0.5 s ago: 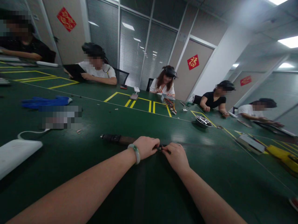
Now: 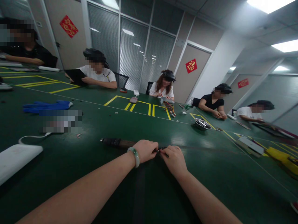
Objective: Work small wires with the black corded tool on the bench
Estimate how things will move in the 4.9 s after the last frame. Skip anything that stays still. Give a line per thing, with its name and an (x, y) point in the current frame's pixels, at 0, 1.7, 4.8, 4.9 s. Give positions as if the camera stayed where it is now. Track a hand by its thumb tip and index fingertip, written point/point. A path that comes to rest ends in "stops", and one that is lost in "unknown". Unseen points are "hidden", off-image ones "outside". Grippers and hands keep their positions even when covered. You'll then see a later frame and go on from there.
black corded electric screwdriver: (129, 145) (132, 146) (225, 162) (219, 157)
left hand: (156, 153)/(156, 151) (157, 154)/(158, 145) (163, 161)/(164, 147) (163, 161)/(165, 145)
right hand: (163, 152)/(162, 154) (162, 152)/(159, 149) (238, 171)/(240, 166) (231, 168)/(233, 162)

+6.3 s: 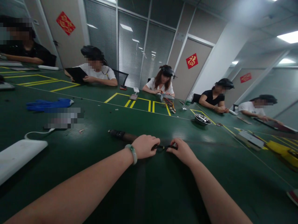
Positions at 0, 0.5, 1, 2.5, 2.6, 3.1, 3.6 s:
right hand: (169, 150)/(172, 147) (178, 151)/(177, 154) (178, 156)/(181, 157) (165, 150)/(164, 149) (165, 150)/(164, 149) (164, 149)/(163, 149) (163, 148)/(163, 150)

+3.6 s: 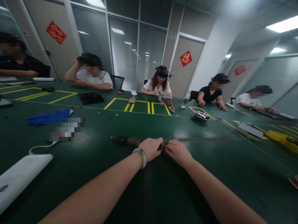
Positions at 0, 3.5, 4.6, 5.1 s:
black corded electric screwdriver: (136, 142) (232, 152) (184, 141) (169, 138)
left hand: (161, 150)/(161, 145) (166, 156)/(167, 143) (166, 155)/(167, 143) (167, 155)/(167, 136)
right hand: (166, 148)/(166, 150) outside/(75, 200) unknown

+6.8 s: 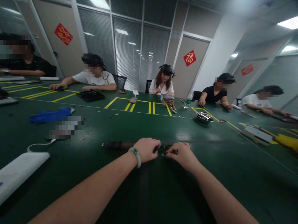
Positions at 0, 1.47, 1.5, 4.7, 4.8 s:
left hand: (157, 152)/(158, 149) (159, 151)/(158, 149) (159, 151)/(158, 149) (163, 155)/(162, 143) (163, 155)/(162, 143)

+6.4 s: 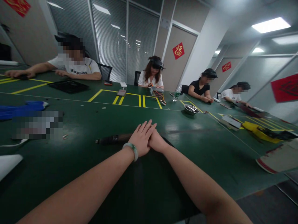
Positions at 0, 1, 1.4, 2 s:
left hand: (149, 144)/(156, 125) (155, 142)/(154, 139) stops

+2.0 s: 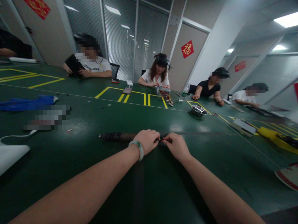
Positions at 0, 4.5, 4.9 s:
black corded electric screwdriver: (128, 137) hidden (209, 136)
left hand: (158, 141)/(158, 140) (161, 149)/(160, 136) (160, 150)/(163, 130)

